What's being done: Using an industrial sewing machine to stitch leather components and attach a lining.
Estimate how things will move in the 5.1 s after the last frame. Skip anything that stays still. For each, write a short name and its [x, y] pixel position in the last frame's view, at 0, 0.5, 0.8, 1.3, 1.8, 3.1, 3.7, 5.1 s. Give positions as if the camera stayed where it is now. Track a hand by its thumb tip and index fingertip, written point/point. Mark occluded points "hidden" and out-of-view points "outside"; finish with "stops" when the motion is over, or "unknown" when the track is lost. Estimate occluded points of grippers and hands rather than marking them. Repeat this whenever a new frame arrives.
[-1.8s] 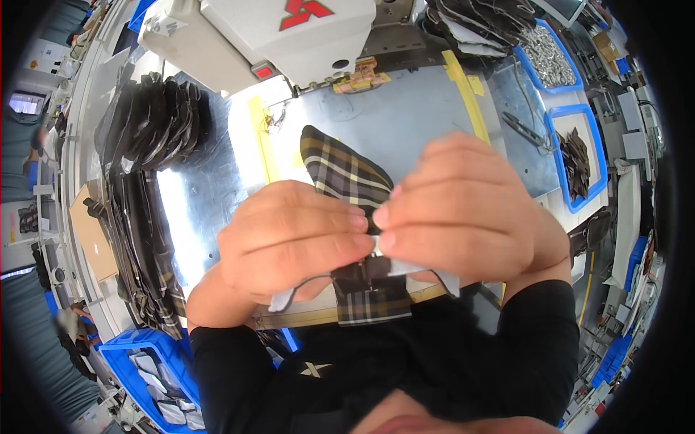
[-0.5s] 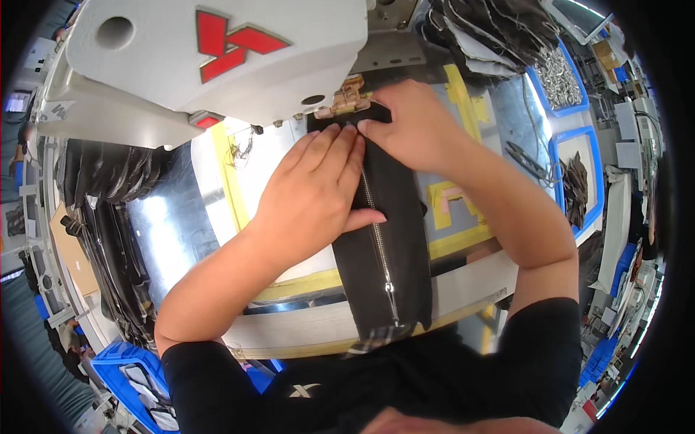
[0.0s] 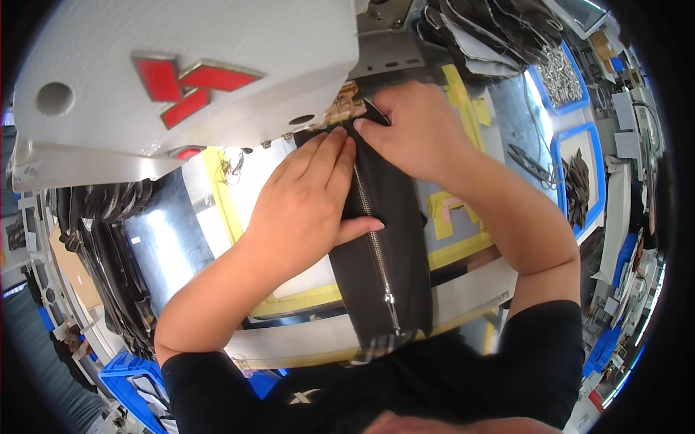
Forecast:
small dark leather tab: hidden hidden hidden hidden hidden [532, 122] [352, 129] [343, 131]
left hand: [372, 226]/[348, 144] [369, 225]/[347, 144] [371, 226]/[351, 147] [363, 216]/[343, 143] [365, 221]/[352, 146] [347, 198]/[322, 142] [365, 223]/[351, 162] [356, 212]/[345, 156]
right hand: [368, 123]/[389, 126] [379, 122]/[391, 106] [365, 208]/[361, 156] [360, 205]/[358, 149] [365, 202]/[365, 148] [527, 132]/[533, 110] [375, 160]/[367, 129] [369, 161]/[354, 136]

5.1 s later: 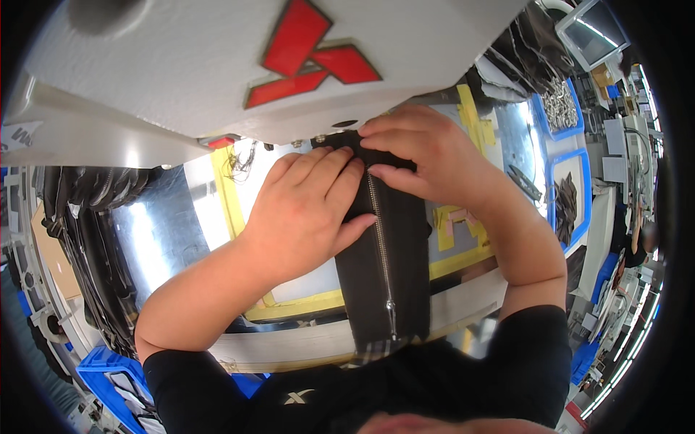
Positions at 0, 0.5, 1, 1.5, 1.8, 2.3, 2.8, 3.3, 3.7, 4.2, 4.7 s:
dark leather zipper panel with plaid lining: [381, 239] [382, 240] [381, 241] [381, 240] [380, 238] [378, 241] [359, 245] [352, 248] [356, 246] [341, 247] [372, 240]
small dark leather tab: [356, 138] [361, 141] [357, 138] [354, 136] [357, 137] [356, 132] [332, 129] [327, 133] [330, 132] hidden hidden
left hand: [362, 219]/[357, 164] [360, 219]/[350, 168] [360, 220]/[352, 168] [360, 221]/[354, 161] [357, 219]/[352, 161] [358, 220]/[349, 154] [352, 226]/[325, 149] [347, 229]/[316, 154] [350, 228]/[323, 152] [334, 228]/[307, 147] [354, 222]/[346, 152]
right hand: [379, 170]/[368, 144] [376, 146]/[374, 134] [379, 169]/[370, 148] [380, 164]/[371, 147] [382, 167]/[373, 154] [386, 172]/[368, 153] [362, 161]/[348, 145] [358, 167]/[338, 150] [363, 165]/[343, 145] [518, 117]/[515, 113] [542, 113]/[544, 108]

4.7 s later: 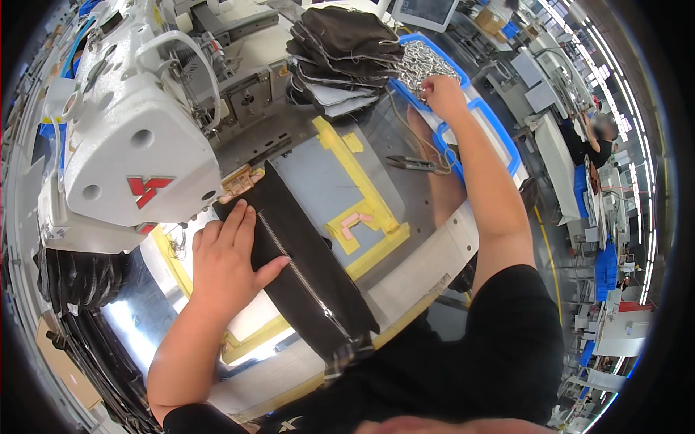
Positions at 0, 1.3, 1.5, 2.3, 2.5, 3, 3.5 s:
silver metal D-ring: [424, 89] [263, 202] [264, 198] [259, 196] [259, 196] hidden hidden
left hand: [279, 261]/[248, 211] [293, 264]/[269, 214] [292, 265]/[266, 213] [291, 264]/[258, 210] [289, 262]/[258, 206] [284, 258]/[256, 207] [273, 253]/[251, 209]
right hand: [422, 93]/[423, 87] [279, 201]/[270, 193] [276, 179]/[267, 172] [257, 180]/[264, 178] [266, 184]/[270, 178] [276, 203]/[263, 190] [271, 203]/[262, 191]

